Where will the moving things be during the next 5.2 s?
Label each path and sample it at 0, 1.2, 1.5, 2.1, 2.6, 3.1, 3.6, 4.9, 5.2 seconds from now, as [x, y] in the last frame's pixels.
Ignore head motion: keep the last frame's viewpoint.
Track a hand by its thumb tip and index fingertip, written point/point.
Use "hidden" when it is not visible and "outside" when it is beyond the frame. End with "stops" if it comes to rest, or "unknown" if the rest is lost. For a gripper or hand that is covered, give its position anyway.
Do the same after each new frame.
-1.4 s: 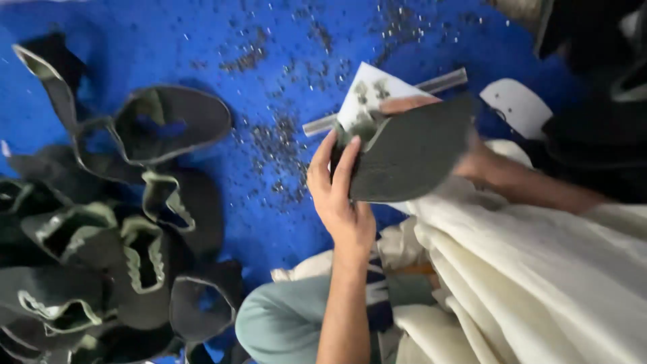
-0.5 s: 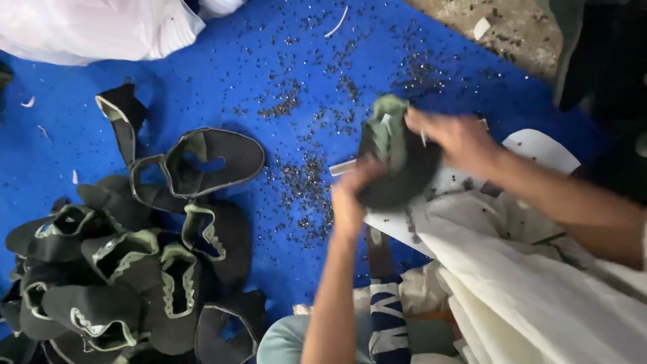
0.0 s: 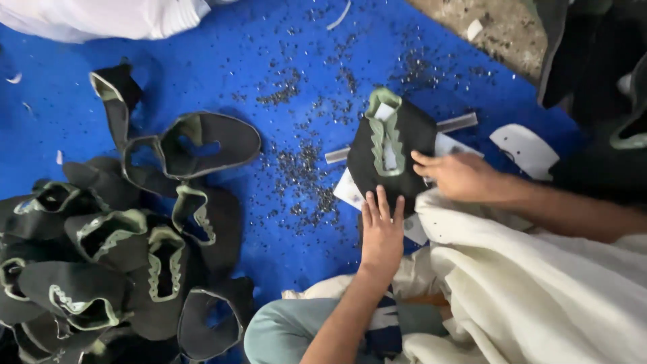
black shoe upper with green trim: [391, 150] [395, 134] stops
flat metal bar with cloth-wrapped handle: [384, 303] [330, 297] [355, 216] [385, 193] [344, 258] [340, 272] [316, 277] [312, 222] [360, 200]
small metal hole punch: [427, 178] [395, 146] [411, 82] [400, 105] [391, 123] [389, 103] [393, 89] [370, 116] [368, 124]
left hand: [395, 223]/[402, 195] [396, 276]/[349, 244] [390, 238]/[371, 228] [399, 223]/[379, 213] [385, 223]/[359, 222] [381, 218]/[350, 218] [379, 215]/[342, 215] [367, 233]/[336, 231] [373, 218]/[356, 216]
right hand: [439, 180]/[415, 165] [394, 150]/[384, 145] [400, 98]/[394, 106] [395, 136]/[389, 135] [391, 126]/[384, 123] [386, 108]/[381, 108] [385, 89]/[381, 93] [363, 116]/[362, 123] [368, 138]/[363, 134]

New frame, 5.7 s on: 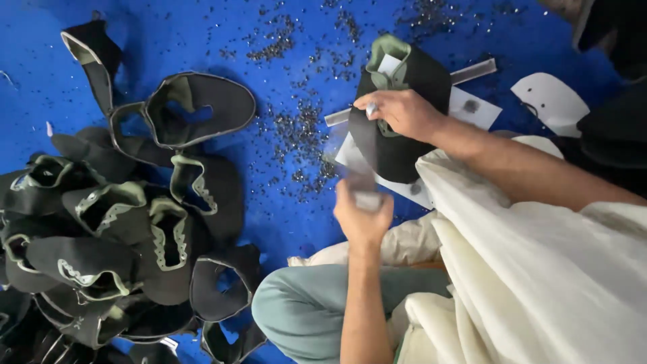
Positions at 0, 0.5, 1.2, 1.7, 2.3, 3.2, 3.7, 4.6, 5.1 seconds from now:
black shoe upper with green trim: [398, 109] [398, 109] [398, 109] [398, 109] [370, 34] [101, 142] stops
black shoe upper with green trim: hidden hidden hidden hidden hidden [407, 137] outside [388, 107] [388, 107]
flat metal bar with cloth-wrapped handle: [364, 184] [345, 210] [369, 173] [377, 243] [380, 246] [380, 246] [380, 246] [381, 235] [350, 233]
small metal hole punch: [371, 109] [373, 84] [392, 66] [457, 68] [461, 19] [462, 122] [434, 113] [395, 101] [394, 101]
left hand: [381, 193]/[360, 184] [378, 190]/[357, 184] [392, 192]/[371, 185] [388, 250]/[365, 233] [326, 77]/[302, 72] [363, 161]/[358, 145] [347, 82]/[366, 53] [403, 263]/[364, 222] [390, 276]/[330, 218]
right hand: [373, 102]/[364, 97] [372, 86]/[367, 84] [386, 64]/[379, 63] [456, 63]/[441, 62] [459, 29]/[449, 21] [435, 163]/[437, 119] [426, 43]/[403, 17] [392, 106]/[389, 106] [394, 110]/[386, 108]

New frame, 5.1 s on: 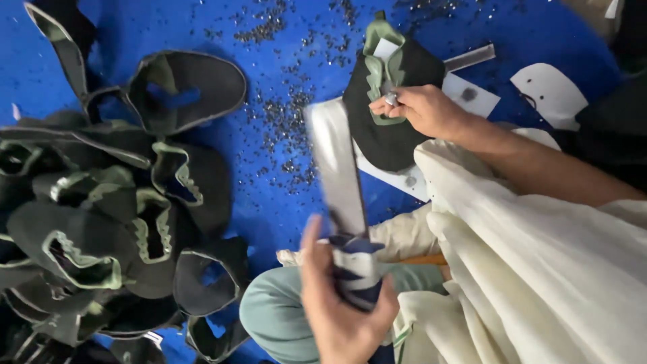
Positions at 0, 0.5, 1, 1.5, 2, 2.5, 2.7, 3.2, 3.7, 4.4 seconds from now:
flat metal bar with cloth-wrapped handle: [349, 238] [362, 186] [333, 279] [319, 281] [309, 287] [308, 198] [337, 224] [317, 221] [361, 178] [319, 201]
small metal hole punch: [391, 100] [411, 62] [392, 100] [394, 73] [393, 62] [390, 49] [381, 76] [374, 101] [372, 84] [371, 60]
left hand: [391, 283]/[328, 223] [395, 216]/[373, 208] [389, 233]/[345, 224] [383, 220]/[349, 214] [384, 212]/[359, 215] [378, 204]/[344, 202] [379, 183]/[354, 175] [363, 227]/[333, 225] [382, 206]/[361, 200] [375, 214]/[344, 211]
right hand: [392, 109]/[383, 107] [401, 82]/[394, 83] [392, 101]/[386, 103] [388, 81]/[382, 85] [385, 63]/[383, 66] [382, 51]/[379, 58] [382, 77]/[371, 72] [369, 96]/[363, 98] [370, 120]/[363, 114] [366, 67]/[363, 73]

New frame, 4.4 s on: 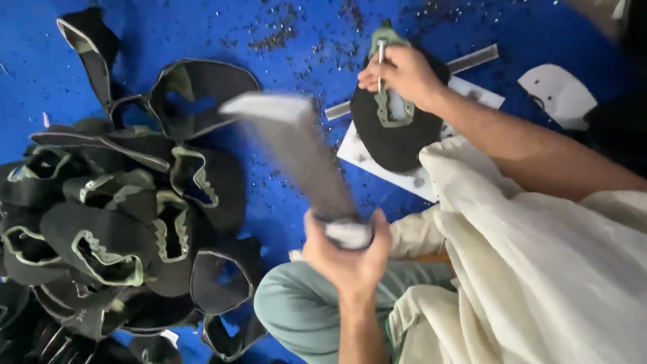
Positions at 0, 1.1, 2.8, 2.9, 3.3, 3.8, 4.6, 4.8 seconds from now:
black shoe upper with green trim: hidden hidden hidden hidden [372, 149] [366, 57] [391, 116] [398, 120]
flat metal bar with cloth-wrapped handle: [329, 202] [308, 247] [397, 253] stops
small metal hole punch: [381, 65] [388, 64] hidden hidden [421, 120] hidden hidden hidden
left hand: [384, 215]/[353, 211] [379, 234]/[345, 230] [337, 182]/[342, 174] [351, 173]/[341, 162] [351, 143]/[340, 134] [336, 77]/[336, 61] [384, 174]/[393, 146] [411, 185]/[407, 155]
right hand: [376, 72]/[373, 78] [382, 53]/[380, 62] outside unknown

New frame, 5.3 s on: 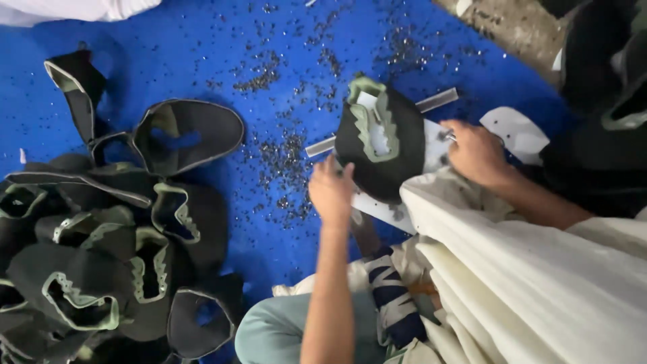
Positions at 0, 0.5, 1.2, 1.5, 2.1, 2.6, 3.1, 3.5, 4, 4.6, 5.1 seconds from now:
flat metal bar with cloth-wrapped handle: [384, 271] [384, 271] [384, 271] [383, 264] [377, 222] [289, 289] [356, 207] [391, 193] [376, 214] [356, 232] [339, 235]
small metal hole punch: [448, 135] [456, 110] [406, 132] [401, 129] [396, 150] [400, 117] [403, 107] [400, 108] [396, 108] [387, 104] [377, 134]
left hand: [349, 164]/[328, 153] [360, 165]/[332, 149] [418, 274]/[372, 241] [404, 280]/[365, 243] [397, 240]/[371, 230] [387, 282]/[341, 255] [392, 233]/[367, 227] [402, 218]/[379, 204] [398, 216]/[372, 205] [388, 202]/[375, 197] [381, 245]/[353, 246]
right hand: [457, 138]/[447, 121] [464, 114]/[449, 98] [400, 137]/[397, 136] [398, 139]/[394, 139] [394, 154]/[385, 147] [395, 124]/[388, 126] [397, 111]/[391, 117] [396, 126]/[384, 122] [393, 112]/[387, 109] [388, 105]/[382, 102] [373, 126]/[369, 129]

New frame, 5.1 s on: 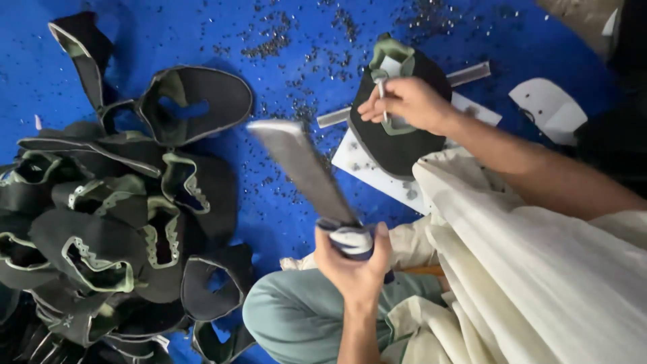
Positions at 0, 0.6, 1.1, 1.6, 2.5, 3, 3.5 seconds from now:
flat metal bar with cloth-wrapped handle: [334, 212] [362, 192] [367, 178] [369, 170] [284, 315] [368, 243] [380, 259]
small metal hole punch: [383, 99] [386, 102] [382, 91] [380, 85] [376, 57] [481, 30] [470, 52]
left hand: [382, 222]/[352, 222] [388, 204]/[366, 201] [390, 196]/[367, 190] [391, 189]/[371, 182] [363, 234]/[304, 235] [389, 260]/[354, 250] [395, 256]/[358, 237]
right hand: [379, 90]/[374, 93] [381, 104]/[376, 108] [379, 93]/[374, 88] [376, 88]/[371, 85] [372, 59]/[368, 63] [489, 14]/[471, 23] [458, 70]/[447, 66]

